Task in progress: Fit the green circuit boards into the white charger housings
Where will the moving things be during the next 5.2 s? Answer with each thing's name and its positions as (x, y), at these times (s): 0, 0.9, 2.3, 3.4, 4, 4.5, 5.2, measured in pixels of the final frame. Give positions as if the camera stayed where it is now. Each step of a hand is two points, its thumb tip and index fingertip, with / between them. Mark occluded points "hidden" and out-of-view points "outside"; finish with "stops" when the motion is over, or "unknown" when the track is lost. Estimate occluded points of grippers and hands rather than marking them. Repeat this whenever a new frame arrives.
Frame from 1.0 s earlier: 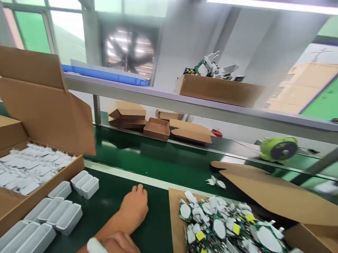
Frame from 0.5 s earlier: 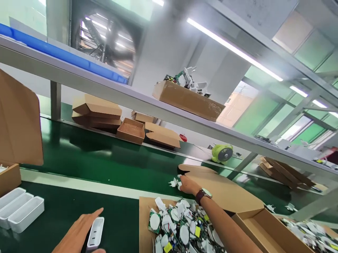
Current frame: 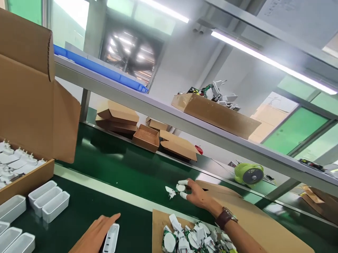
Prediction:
white charger housing: (105, 240) (103, 234) (107, 241) (109, 242) (109, 243) (117, 245) (121, 245)
green circuit board with white plug: (178, 190) (118, 246) (125, 246) (127, 246) (127, 245) (121, 248) (120, 249)
right hand: (181, 194)/(177, 189) outside/(120, 228) outside/(126, 235) outside/(127, 227) outside/(127, 228) outside/(124, 235) outside/(117, 244)

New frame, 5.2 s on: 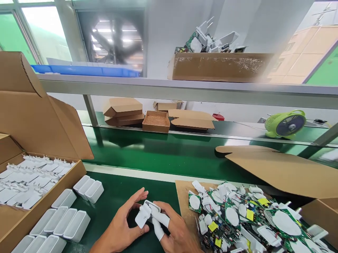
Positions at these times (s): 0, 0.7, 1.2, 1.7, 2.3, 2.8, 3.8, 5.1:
green circuit board with white plug: (147, 212) (150, 208) (150, 206) (151, 205) (152, 204) (152, 204) (149, 202) (155, 203)
left hand: (148, 225)/(143, 189) (150, 199)/(149, 195) (143, 194)/(146, 193) (137, 196)/(140, 195) (148, 219)/(152, 200) (147, 220)/(148, 198) (152, 225)/(147, 195) (149, 219)/(146, 192)
right hand: (161, 222)/(147, 210) (166, 235)/(154, 224) (166, 230)/(149, 214) (160, 218)/(148, 207) (164, 225)/(151, 206) (166, 226)/(151, 211) (162, 224)/(151, 212) (154, 221)/(154, 203)

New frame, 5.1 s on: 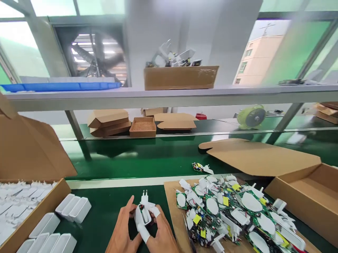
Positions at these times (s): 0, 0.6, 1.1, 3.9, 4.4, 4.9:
white charger housing: (143, 216) (144, 217) (144, 217) hidden (158, 188) (158, 188)
green circuit board with white plug: (144, 207) (144, 212) (144, 212) hidden (158, 183) (158, 183)
white charger housing: (81, 209) (81, 209) (81, 209) (129, 186) (129, 207) (127, 210)
green circuit board with white plug: (200, 167) (200, 167) (200, 167) hidden hidden (148, 219)
left hand: (139, 225)/(133, 198) (140, 225)/(142, 214) (139, 224)/(140, 203) (128, 210)/(127, 203) (128, 219)/(124, 193) (126, 221)/(124, 193)
right hand: (143, 225)/(142, 207) (145, 227)/(140, 217) (144, 228)/(144, 203) unknown

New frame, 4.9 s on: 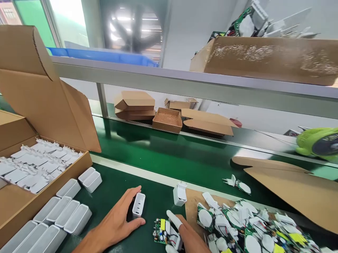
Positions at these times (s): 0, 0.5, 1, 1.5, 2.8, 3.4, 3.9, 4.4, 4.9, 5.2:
white charger housing: (139, 204) (139, 207) (146, 220) (145, 220) (147, 220) (148, 219) (147, 222) (164, 247) (163, 243) (163, 241)
green circuit board with white plug: (165, 232) (162, 230) (156, 222) (156, 221) (154, 221) (154, 221) (154, 224) (158, 240) (159, 237) (160, 236)
green circuit board with white plug: (239, 186) (239, 186) (239, 186) (239, 186) (239, 186) (239, 186) (239, 186) (239, 186) (188, 181) (221, 211)
left hand: (138, 218)/(141, 188) (136, 220)/(140, 189) (141, 226)/(147, 198) (140, 224)/(149, 200) (142, 226)/(148, 199) (143, 227)/(148, 200) (145, 232)/(149, 205) (152, 199)/(160, 188) (180, 182)/(182, 172) (212, 214)/(214, 194)
right hand: (173, 248)/(166, 213) (174, 246)/(162, 225) (167, 246)/(158, 213) (165, 245)/(157, 211) (165, 247)/(159, 211) (165, 247)/(157, 210) (165, 252)/(157, 212) outside/(158, 221) unknown

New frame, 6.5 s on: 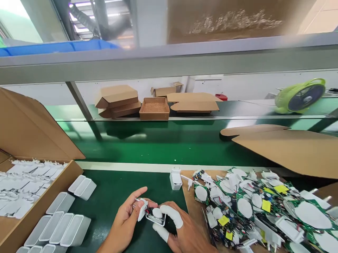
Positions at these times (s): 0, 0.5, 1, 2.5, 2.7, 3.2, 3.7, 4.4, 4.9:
white charger housing: (155, 217) (155, 217) (156, 213) (144, 210) (128, 198) (140, 212) (141, 214) stops
green circuit board with white plug: (152, 212) (152, 213) (153, 208) (158, 214) (159, 210) (152, 219) stops
left hand: (142, 199)/(148, 189) (141, 199)/(148, 187) (141, 199)/(148, 188) (134, 206)/(148, 194) (132, 199)/(136, 186) (141, 210)/(145, 199) (141, 209)/(145, 199) stops
right hand: (162, 225)/(156, 215) (163, 224)/(154, 209) (160, 220)/(155, 207) (163, 227)/(153, 208) (167, 222)/(159, 203) (161, 237)/(156, 207) (166, 238)/(159, 207) (167, 242)/(155, 209) (166, 242)/(156, 207)

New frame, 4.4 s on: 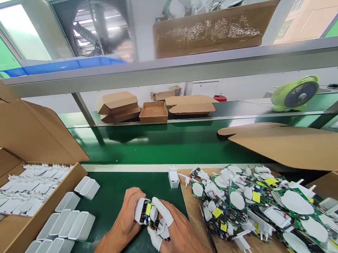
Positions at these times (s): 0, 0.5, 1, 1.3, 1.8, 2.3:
white charger housing: (140, 210) (141, 210) (140, 210) (140, 211) (143, 212) (150, 211)
left hand: (141, 206)/(145, 196) (141, 207)/(145, 198) (142, 207)/(145, 197) (142, 207)/(145, 198) (145, 209)/(147, 197) (159, 219)/(158, 199)
right hand: (164, 233)/(152, 202) (164, 234)/(153, 200) (165, 235)/(152, 200) (162, 231)/(153, 197) (158, 227)/(153, 198) (163, 211)/(152, 196)

